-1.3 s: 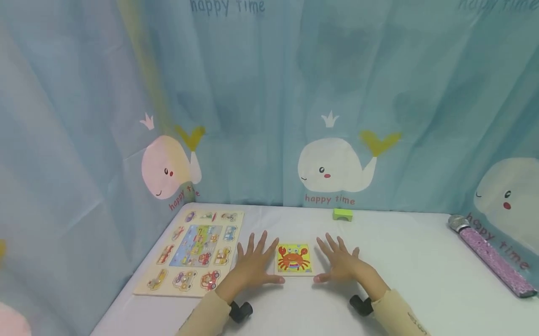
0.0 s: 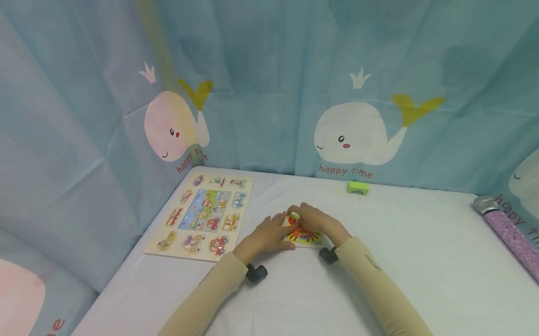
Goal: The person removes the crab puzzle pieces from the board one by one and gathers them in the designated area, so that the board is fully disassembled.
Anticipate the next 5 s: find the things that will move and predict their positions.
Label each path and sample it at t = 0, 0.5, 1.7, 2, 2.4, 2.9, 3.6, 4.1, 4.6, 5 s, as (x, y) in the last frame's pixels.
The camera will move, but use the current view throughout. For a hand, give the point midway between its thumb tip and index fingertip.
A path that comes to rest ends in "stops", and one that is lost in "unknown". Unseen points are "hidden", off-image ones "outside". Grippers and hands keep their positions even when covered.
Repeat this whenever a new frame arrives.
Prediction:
puzzle corner piece with red crab claw: (292, 219) (293, 218) (338, 211) stops
puzzle edge piece with crab eyes: (303, 221) (303, 221) (303, 221) (303, 221) (303, 221) (303, 221) (303, 218) (302, 220) (332, 206) (355, 216)
right hand: (287, 220) (288, 218) (338, 206) (337, 207) (337, 208) (302, 219) (294, 222) (299, 218) (330, 205) (355, 212)

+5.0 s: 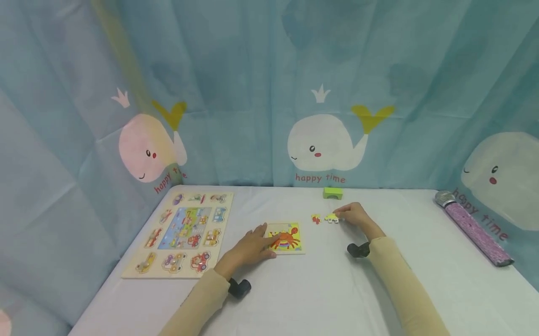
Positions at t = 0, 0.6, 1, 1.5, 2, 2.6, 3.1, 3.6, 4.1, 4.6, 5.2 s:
puzzle corner piece with red crab claw: (294, 230) (294, 230) (294, 231) (294, 232) (293, 228) (299, 223) (351, 218) stops
right hand: (332, 215) (316, 217) (287, 235) (285, 238) (286, 231) (297, 219) (350, 212) (350, 216) (324, 216) (273, 237) (272, 239)

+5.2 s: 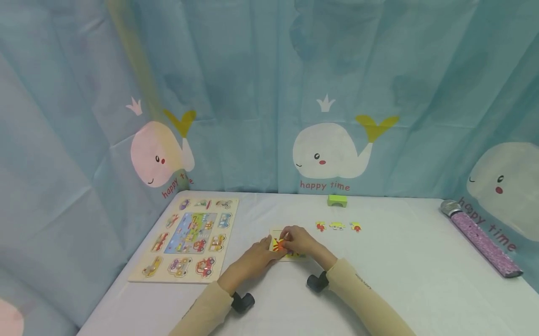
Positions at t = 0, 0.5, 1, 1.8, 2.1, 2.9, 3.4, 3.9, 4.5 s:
puzzle edge piece with crab legs: (278, 244) (279, 244) (278, 244) (314, 233) (323, 237) stops
right hand: (276, 245) (276, 244) (277, 241) (314, 231) (322, 235) (317, 233) (285, 240) stops

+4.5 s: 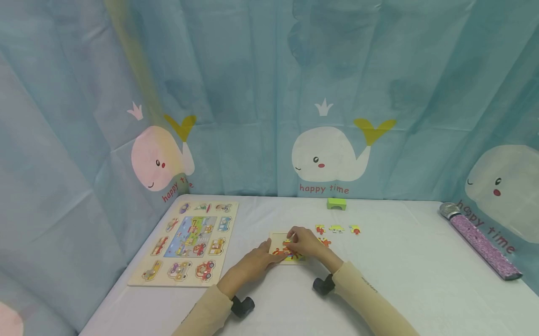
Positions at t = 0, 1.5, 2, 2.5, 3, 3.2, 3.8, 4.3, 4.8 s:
puzzle piece with orange crab body: (288, 244) (342, 243) stops
puzzle edge piece with crab legs: (299, 246) (299, 246) (299, 246) (299, 246) (298, 247) (297, 247) (297, 246) (298, 246) (306, 237)
right hand: (282, 244) (341, 240) (340, 239) (322, 236) (292, 249) (292, 250) (292, 248) (296, 245) (306, 236)

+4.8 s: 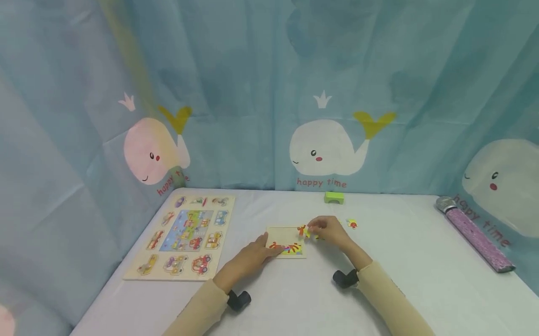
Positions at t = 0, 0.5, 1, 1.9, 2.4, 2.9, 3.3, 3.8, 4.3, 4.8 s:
puzzle edge piece with crab legs: (303, 231) (350, 234) (355, 236) stops
puzzle corner piece with crab legs: (275, 245) (275, 245) (275, 245) (275, 245) (275, 249) (274, 249) (273, 248) (275, 247) (278, 242) (315, 253)
right hand: (304, 230) (348, 232) (356, 235) (274, 243) (270, 246) (270, 247) (270, 246) (272, 246) (276, 242) (314, 251)

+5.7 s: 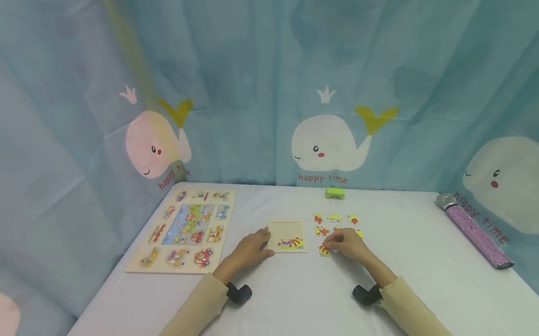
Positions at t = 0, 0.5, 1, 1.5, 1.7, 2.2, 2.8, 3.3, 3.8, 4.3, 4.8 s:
puzzle edge piece with purple stripes: (286, 245) (284, 245) (285, 245) (285, 244) (285, 244) (285, 243) (288, 235) (330, 238) (342, 250) (343, 250) hidden
right hand: (320, 246) (284, 246) (283, 249) (283, 248) (284, 248) (286, 245) (289, 234) (329, 237) (342, 249) (341, 246) (298, 238)

